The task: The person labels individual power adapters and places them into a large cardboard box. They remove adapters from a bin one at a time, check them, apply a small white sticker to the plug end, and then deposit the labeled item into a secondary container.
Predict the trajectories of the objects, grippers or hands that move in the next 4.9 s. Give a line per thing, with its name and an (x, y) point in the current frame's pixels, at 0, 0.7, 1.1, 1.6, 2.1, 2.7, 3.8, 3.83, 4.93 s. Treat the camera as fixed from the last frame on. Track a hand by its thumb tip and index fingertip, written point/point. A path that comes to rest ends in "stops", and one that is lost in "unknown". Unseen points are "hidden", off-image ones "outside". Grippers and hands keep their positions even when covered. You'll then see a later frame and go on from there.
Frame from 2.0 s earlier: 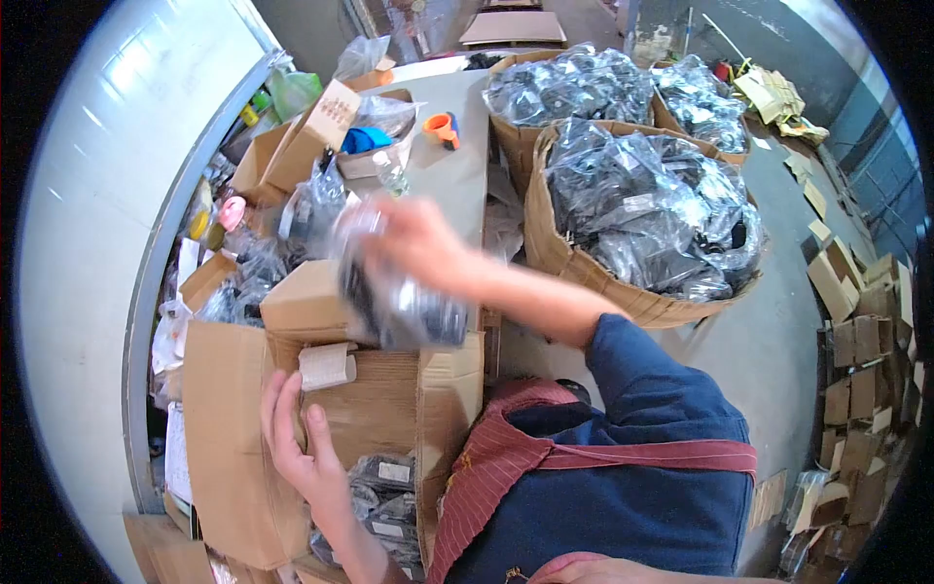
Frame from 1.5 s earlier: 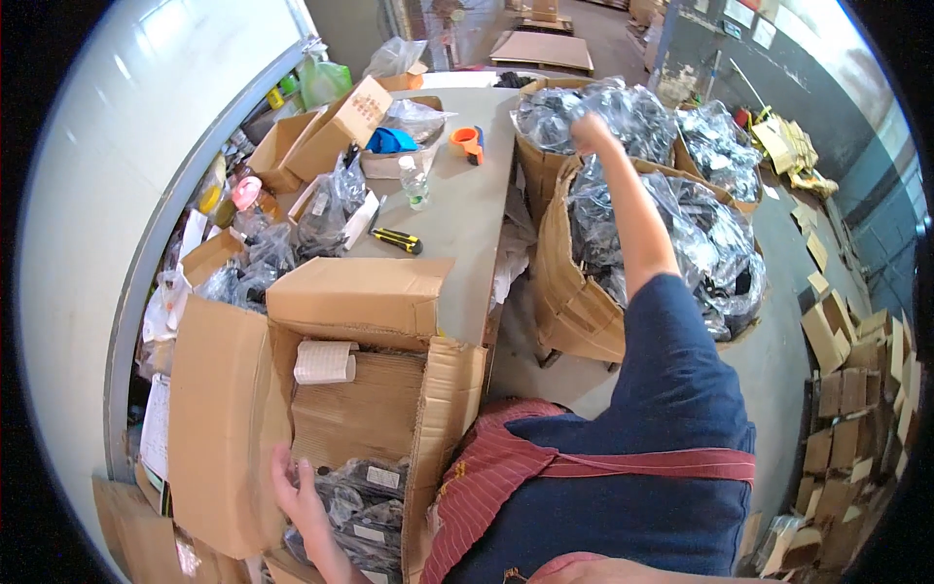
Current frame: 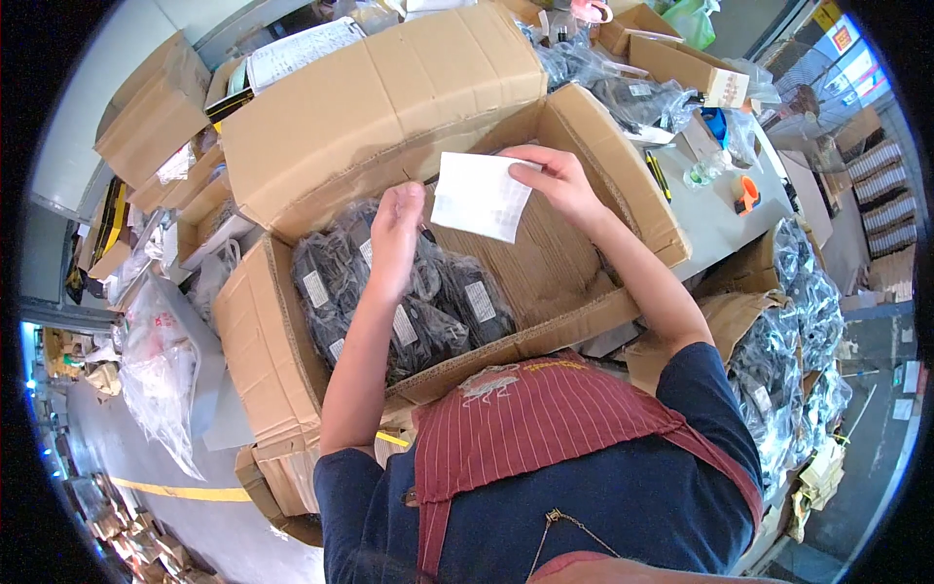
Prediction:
white sticker sheet: (480, 196) (490, 203) (485, 214) (466, 217) (469, 250) (471, 248) (524, 199) (524, 202) (496, 192)
left hand: (418, 186)/(423, 186) (456, 224)/(457, 206) (458, 211)/(452, 182) (431, 205)/(429, 190) (457, 219)/(456, 206) (460, 221)/(455, 210) (468, 204)/(473, 197) (462, 207)/(462, 199) (442, 238)/(415, 220)
right hand: (512, 176)/(500, 169) (501, 218)/(489, 165) (499, 217)/(495, 193) (505, 205)/(501, 185) (500, 216)/(488, 201) (495, 216)/(487, 200) (550, 155)/(544, 153) stops

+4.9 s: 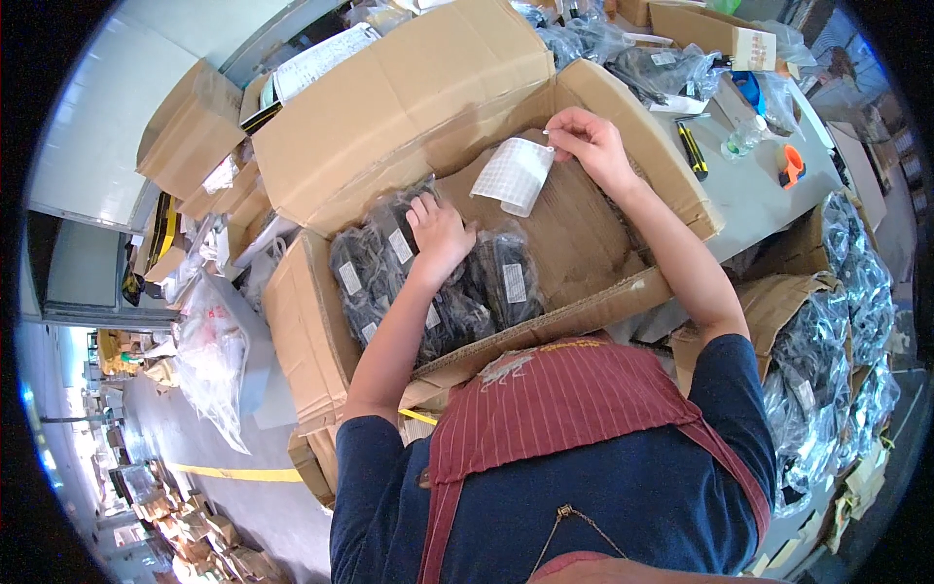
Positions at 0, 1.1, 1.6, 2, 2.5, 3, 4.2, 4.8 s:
bagged black power adapter: (508, 277) (496, 286) (507, 284) (536, 264) (543, 263) (530, 260) (519, 268) (766, 328)
small round white sticker: (546, 133) (543, 133) (566, 202) (577, 227) (568, 236) (563, 239) (538, 232) hidden
small round white sticker: (550, 149) (547, 151) (579, 233) (595, 261) hidden hidden hidden hidden
left hand: (472, 224)/(445, 208) (487, 263)/(487, 259) (528, 278)/(531, 275) (555, 265)/(538, 261) (553, 267)/(533, 265) (550, 269)/(536, 265) (530, 266)/(519, 254) (492, 218)/(503, 196)
right hand: (556, 135)/(552, 132) (554, 133)/(548, 132) (583, 198)/(572, 200) (592, 230)/(583, 226) (580, 241)/(580, 233) (573, 246)/(579, 237) (568, 261)/(561, 247) (675, 196)/(668, 202)

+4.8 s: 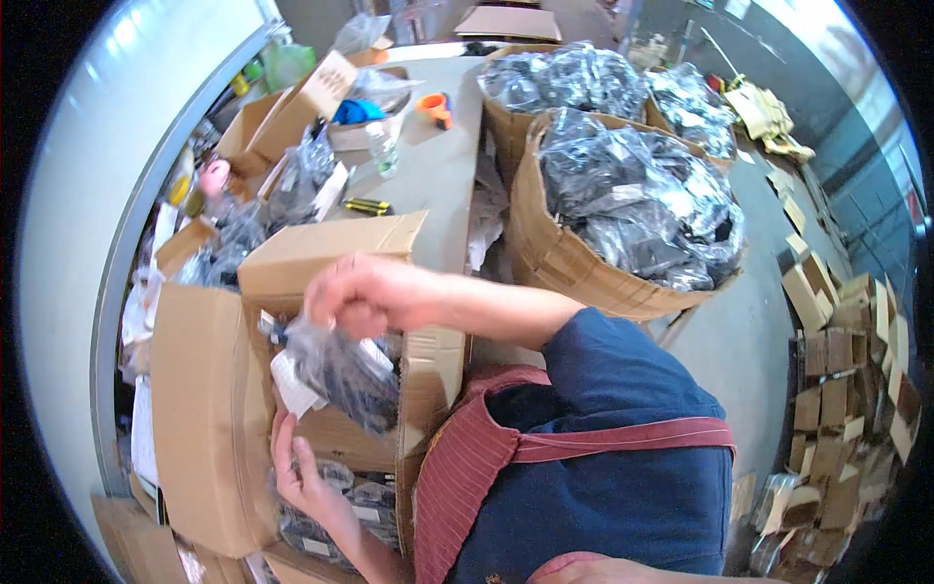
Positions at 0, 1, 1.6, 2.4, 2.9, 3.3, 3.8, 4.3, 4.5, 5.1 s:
bagged black power adapter: hidden (324, 492) (310, 489) (285, 473) (331, 469) (332, 459) (346, 447) (352, 447) (355, 445) (357, 441)
small round white sticker: hidden hidden hidden hidden (343, 374) (303, 371) (315, 377) (305, 392) stops
left hand: (297, 440)/(289, 419) (348, 484)/(327, 466) (322, 499)/(319, 495) (288, 499)/(273, 483) (317, 470)/(293, 427) (302, 434)/(319, 413) (334, 419)/(325, 410) (342, 417)/(331, 407) (341, 416)/(339, 413) (342, 415)/(345, 413)
right hand: (321, 312)/(324, 320) (576, 158)/(566, 158) (411, 214)/(404, 220) (430, 231)/(420, 238) (296, 341)/(282, 332) (293, 352)/(274, 336) (318, 364)/(290, 321) (317, 382)/(291, 360) (317, 384)/(299, 370) (330, 382)/(301, 380)

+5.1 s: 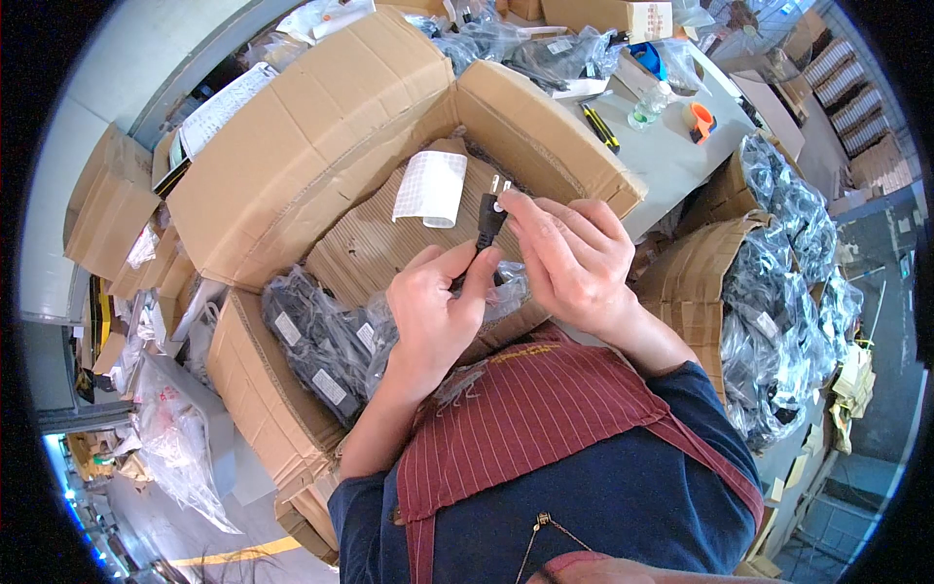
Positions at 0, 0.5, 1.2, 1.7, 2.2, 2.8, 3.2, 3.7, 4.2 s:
white sticker sheet: (430, 187) (430, 187) (430, 187) (430, 187) (430, 187) (430, 187) (430, 187) (405, 222) (396, 241)
bagged black power adapter: (496, 295) (512, 299) (658, 251) (762, 257) (751, 240) hidden hidden hidden hidden
small round white sticker: (499, 206) (522, 225) hidden hidden hidden hidden hidden hidden hidden
left hand: (488, 258)/(486, 258) (508, 272)/(510, 269) (668, 317)/(702, 270) (582, 253)/(587, 195) (428, 253)/(436, 233) (329, 317)/(303, 290) (324, 275)/(308, 250) (394, 246)/(377, 240) (380, 248)/(368, 226)
right hand: (530, 226)/(521, 198) (533, 211)/(516, 197) (629, 274)/(653, 222) (756, 261)/(786, 263) (723, 245)/(739, 242) (734, 239)/(743, 228) (475, 176)/(461, 157) (416, 189)/(399, 165) (410, 198)/(395, 182)

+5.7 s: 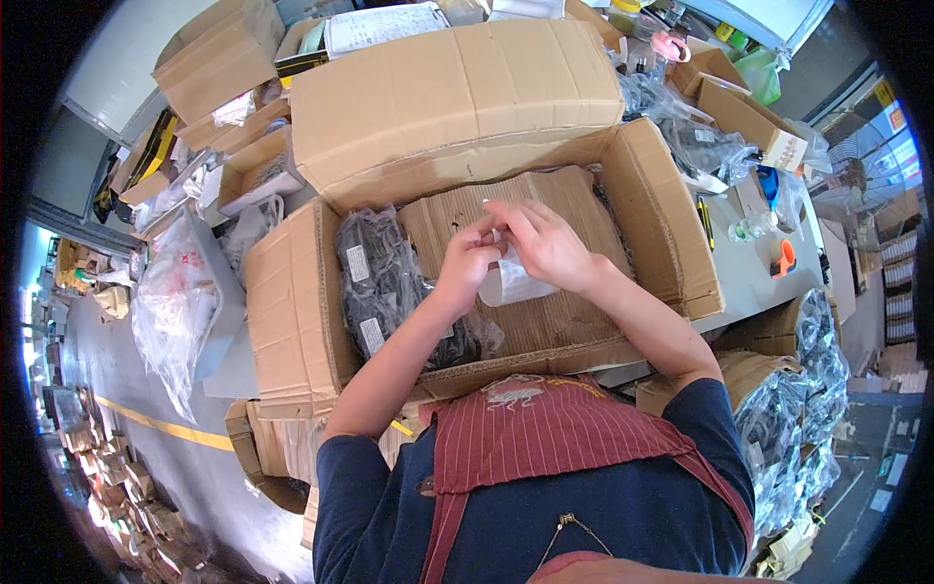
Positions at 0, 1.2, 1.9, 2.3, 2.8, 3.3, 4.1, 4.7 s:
white sticker sheet: (514, 280) (568, 264) stops
bagged black power adapter: (371, 258) (416, 231) (458, 279) (508, 329) (490, 263) (475, 322) (516, 289) (546, 303)
small round white sticker: hidden (549, 179) (592, 152) (590, 157) (621, 144) (631, 144) (622, 150) (548, 186)
left hand: (502, 251)/(512, 223) (394, 244)/(403, 207) (429, 291)/(432, 246) (482, 348)/(500, 316) (438, 242)/(487, 227) (428, 320)/(489, 312) (491, 207)/(470, 199) (531, 210)/(544, 216)
right hand: (516, 242)/(492, 205) (561, 179)/(565, 148) (605, 153)/(606, 133) (602, 157)/(602, 138) (632, 144)/(634, 129) (641, 144)/(644, 131) (627, 150)/(631, 133) (563, 192)/(568, 154)

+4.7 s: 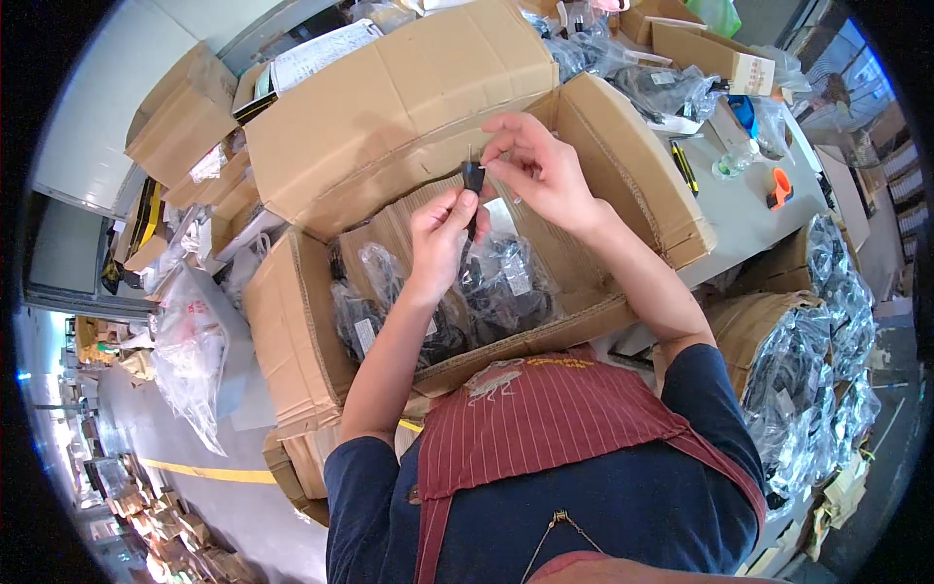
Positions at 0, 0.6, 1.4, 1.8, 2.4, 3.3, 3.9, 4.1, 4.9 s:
bagged black power adapter: (506, 280) (507, 283) (507, 283) (507, 285) (531, 241) (522, 256) stops
bagged black power adapter: (439, 328) (439, 328) (439, 328) (439, 328) (439, 328) (432, 329) (438, 331) (443, 327) (339, 464)
left hand: (471, 192)/(490, 196) (476, 196)/(496, 196) (474, 194)/(496, 196) (479, 198)/(502, 201) (383, 221)/(365, 216) (435, 260)/(440, 262) (446, 270)/(450, 268) (435, 268)/(439, 271) (404, 244)/(410, 266)
right hand: (499, 167)/(492, 129) (497, 168)/(490, 137) (497, 162)/(495, 126) (497, 159)/(491, 135) (617, 75)/(612, 62) (492, 187)/(479, 159) (490, 197)/(472, 174) (491, 198)/(475, 172) (475, 191)/(472, 173)

